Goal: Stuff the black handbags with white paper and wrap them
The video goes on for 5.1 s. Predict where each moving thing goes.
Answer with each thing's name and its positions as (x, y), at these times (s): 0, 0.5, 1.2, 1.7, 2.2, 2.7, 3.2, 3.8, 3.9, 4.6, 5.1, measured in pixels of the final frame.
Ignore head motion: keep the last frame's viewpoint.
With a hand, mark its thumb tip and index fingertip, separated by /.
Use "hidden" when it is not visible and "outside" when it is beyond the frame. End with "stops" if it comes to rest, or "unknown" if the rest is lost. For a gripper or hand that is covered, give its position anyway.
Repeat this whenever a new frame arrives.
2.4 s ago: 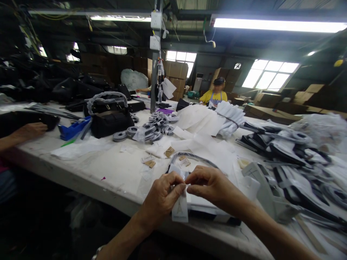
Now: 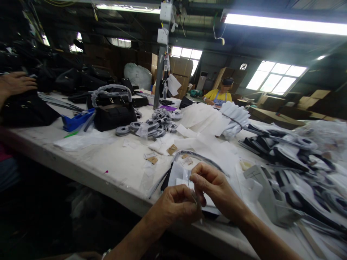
white and brown hang tags on a string: (196, 207) (191, 212) (187, 218) (186, 218) (184, 219) (200, 199) (197, 170) (191, 166) (190, 166) (174, 160) (167, 160)
left hand: (200, 208)/(195, 208) (190, 216)/(191, 192) (200, 216)/(202, 214) (196, 212)/(201, 218) (195, 214)/(197, 221) (178, 180)/(183, 180) (170, 164)/(173, 161) (170, 162)/(170, 165) (168, 161)/(168, 164) (170, 155)/(169, 159) (173, 157)/(170, 160)
right hand: (191, 174)/(195, 183) (194, 177)/(197, 186) (183, 189)/(191, 196) (191, 192)/(196, 199) (200, 203)/(208, 211) (191, 161)/(188, 164) (177, 164)/(181, 165) (173, 160)/(179, 164) (174, 160)/(177, 165) (176, 160)/(171, 157) (168, 156)/(166, 158)

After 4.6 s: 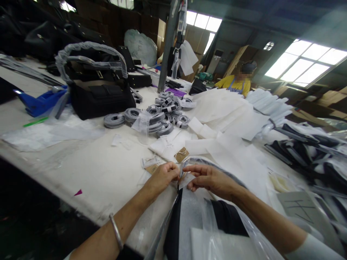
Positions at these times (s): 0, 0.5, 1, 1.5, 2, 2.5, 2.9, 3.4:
white and brown hang tags on a string: (187, 180) (176, 178) (177, 177) (175, 180) (172, 176) (163, 179) (160, 186) (178, 191)
left hand: (182, 170)/(178, 175) (185, 175)/(179, 175) (180, 167)/(178, 170) (179, 168)/(178, 175) (176, 178)/(173, 166) (162, 171)/(160, 175) (154, 184)/(156, 187) (170, 195)/(175, 199)
right hand: (192, 183)/(183, 172) (178, 175)/(175, 176) (177, 176)/(184, 181) (172, 179)/(181, 178) (174, 173)/(179, 172) (183, 177)/(179, 176) (170, 184)/(169, 176) (188, 160)/(188, 167)

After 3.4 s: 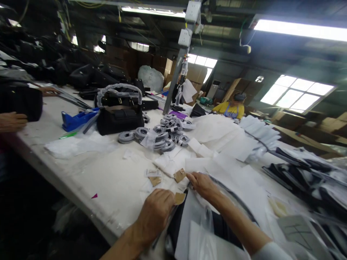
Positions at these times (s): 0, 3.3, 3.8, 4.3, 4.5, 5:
black handbag wrapped in white paper: (208, 232) (208, 232) (208, 232) (208, 232) outside outside
coiled strap in gray wrap: hidden (186, 160) (226, 225) (222, 256) outside (203, 221)
small brown tag with clear packet: hidden (236, 208) (236, 208) (236, 208) (236, 208) (221, 196)
left hand: (172, 203)/(176, 208) (192, 175)/(186, 164) (232, 220)/(225, 204) (201, 193)/(206, 185) (197, 191)/(201, 189) (207, 202)/(210, 198)
right hand: (188, 175)/(188, 182) (240, 251)/(230, 226) (231, 216)/(225, 202) (223, 236)/(216, 233) (222, 243)/(218, 236) (208, 209)/(204, 203)

